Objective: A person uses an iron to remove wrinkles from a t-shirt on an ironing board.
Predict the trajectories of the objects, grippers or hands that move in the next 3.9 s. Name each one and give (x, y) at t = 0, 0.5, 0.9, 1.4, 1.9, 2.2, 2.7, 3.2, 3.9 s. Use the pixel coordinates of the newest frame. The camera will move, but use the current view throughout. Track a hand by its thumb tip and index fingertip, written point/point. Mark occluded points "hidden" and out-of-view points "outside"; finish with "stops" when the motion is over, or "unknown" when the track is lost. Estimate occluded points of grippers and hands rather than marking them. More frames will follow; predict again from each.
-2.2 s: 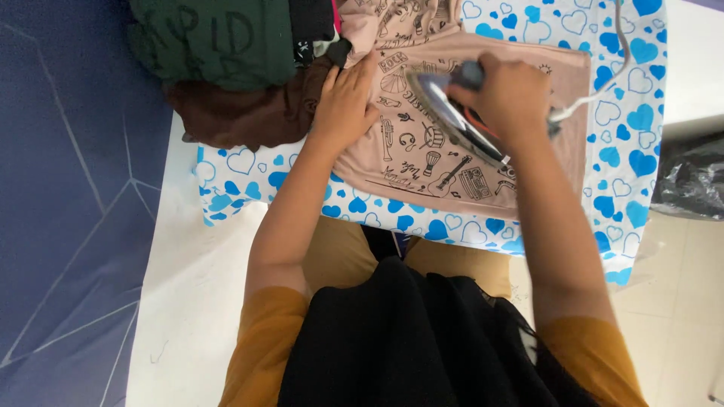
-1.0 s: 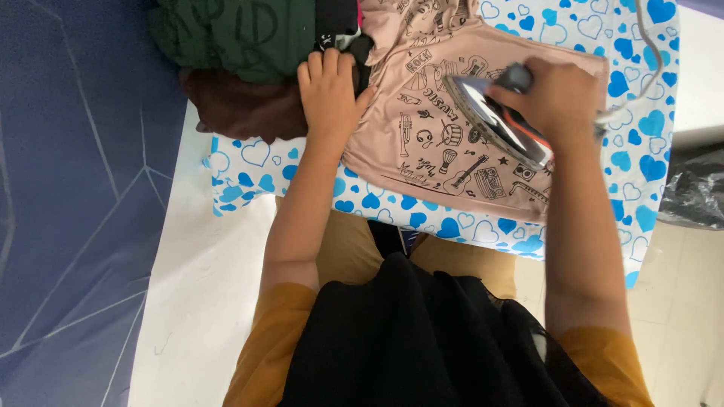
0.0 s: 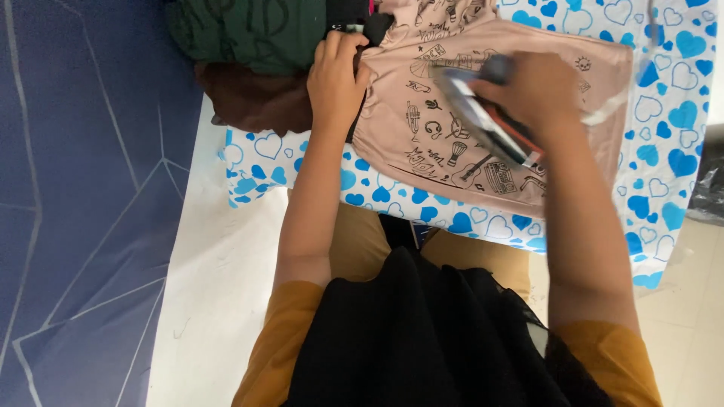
gray and silver clothes iron: (498, 109) (553, 180) (482, 160) (475, 153) (464, 150) (419, 137) (512, 168) (418, 135) (609, 161)
left hand: (357, 66)/(363, 46) (360, 120)/(341, 122) (341, 121)/(335, 126) (361, 126)/(336, 132) (345, 119)/(331, 134) (339, 119)/(330, 135) (340, 124)/(329, 137) (342, 120)/(332, 132) (345, 122)/(336, 132)
right hand: (468, 81)/(510, 81) (536, 184)/(574, 182) (456, 165)/(483, 143) (449, 152)/(481, 129) (439, 157)/(463, 134) (389, 141)/(419, 117) (491, 176)/(533, 176) (377, 144)/(417, 128) (590, 132)/(643, 149)

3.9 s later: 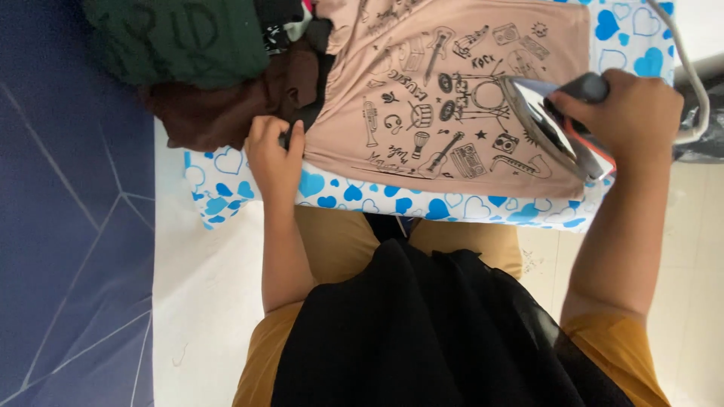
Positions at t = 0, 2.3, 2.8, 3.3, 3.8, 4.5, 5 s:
gray and silver clothes iron: (575, 122) hidden (546, 79) (582, 110) (505, 148) (477, 140) (416, 120)

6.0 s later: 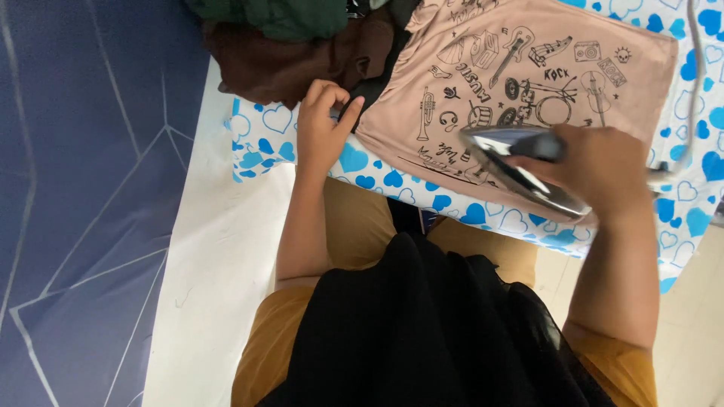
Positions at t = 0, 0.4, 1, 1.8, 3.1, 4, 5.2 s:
gray and silver clothes iron: (541, 164) (521, 157) (501, 129) (436, 119) (627, 124) (668, 117) (601, 149)
left hand: (358, 100)/(347, 108) (355, 99)/(347, 102) (342, 110)/(345, 90) (342, 108)/(343, 89) (340, 112)/(345, 90) (338, 108)/(346, 87) (335, 108)/(342, 89)
right hand: (511, 159)/(544, 152) (484, 160)/(507, 141) (468, 119)/(507, 111) (393, 128)/(430, 114) (622, 82)/(666, 112) (664, 84)/(710, 76) (594, 116)/(639, 128)

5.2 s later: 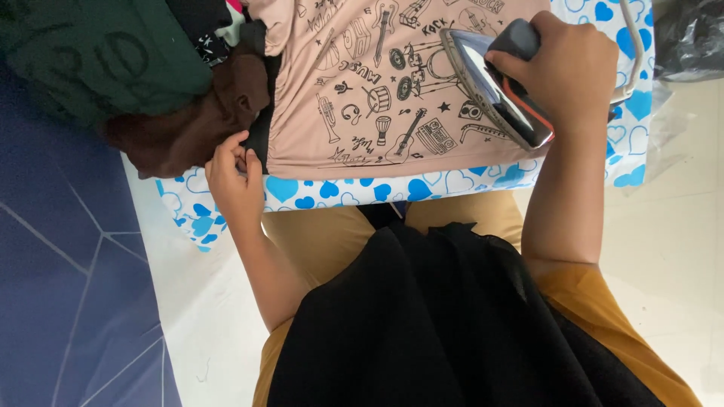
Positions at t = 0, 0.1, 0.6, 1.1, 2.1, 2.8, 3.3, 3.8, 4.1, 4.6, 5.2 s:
gray and silver clothes iron: (511, 84) (510, 85) (498, 93) (497, 94) (484, 98) (488, 50) (490, 16) (484, 77) (470, 55) (503, 103) (454, 129)
right hand: (490, 56)/(536, 49) (487, 60)/(533, 55) (472, 71)/(519, 68) (473, 79)/(514, 65) (458, 84)/(501, 73) unknown

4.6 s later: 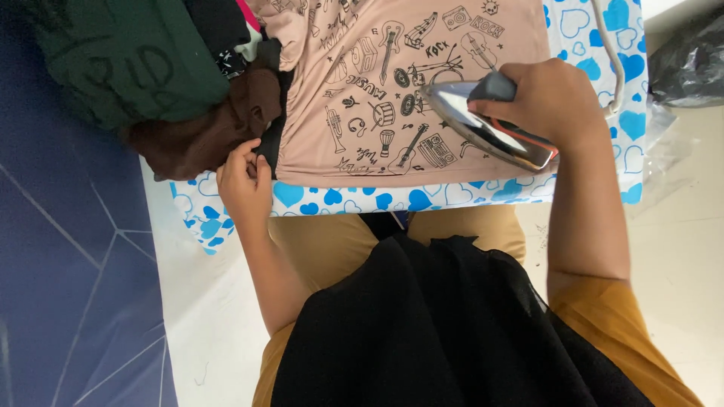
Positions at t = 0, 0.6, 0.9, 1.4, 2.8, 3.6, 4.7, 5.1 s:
gray and silver clothes iron: (500, 119) (453, 142) (483, 136) (498, 134) (504, 128) (496, 129) (479, 133) (413, 135)
left hand: (259, 160)/(259, 144) (258, 160)/(258, 147) (258, 160)/(259, 147) (258, 160)/(259, 147) (258, 163)/(258, 147) (257, 160)/(258, 148) (257, 164)/(254, 146) (250, 160)/(243, 144)
right hand: (471, 106)/(515, 105) (415, 147)/(442, 124) (445, 143)/(476, 126) (458, 137)/(494, 117) (467, 119)/(512, 119) (460, 127)/(494, 108) (438, 124)/(486, 124) (367, 131)/(413, 123)

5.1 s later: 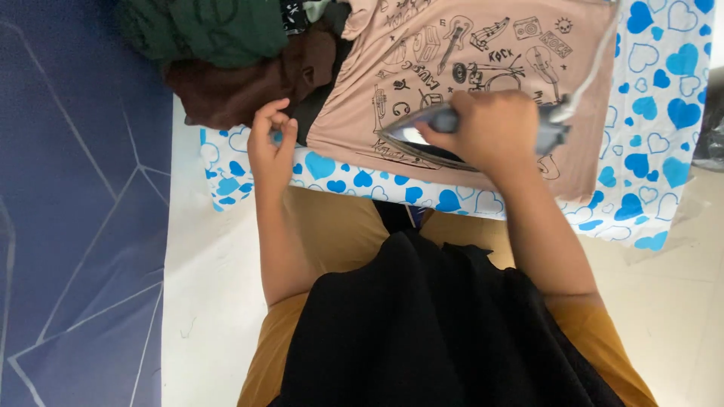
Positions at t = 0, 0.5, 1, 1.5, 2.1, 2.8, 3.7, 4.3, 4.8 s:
gray and silver clothes iron: (462, 132) (398, 116) (534, 138) (504, 137) (396, 120) (583, 106) (512, 31) (603, 62) hidden
right hand: (416, 118)/(464, 120) (345, 107)/(396, 109) (497, 114)/(544, 130) (458, 129)/(500, 126) (338, 117)/(390, 115) (569, 61)/(627, 77) outside (583, 35)/(638, 34) unknown

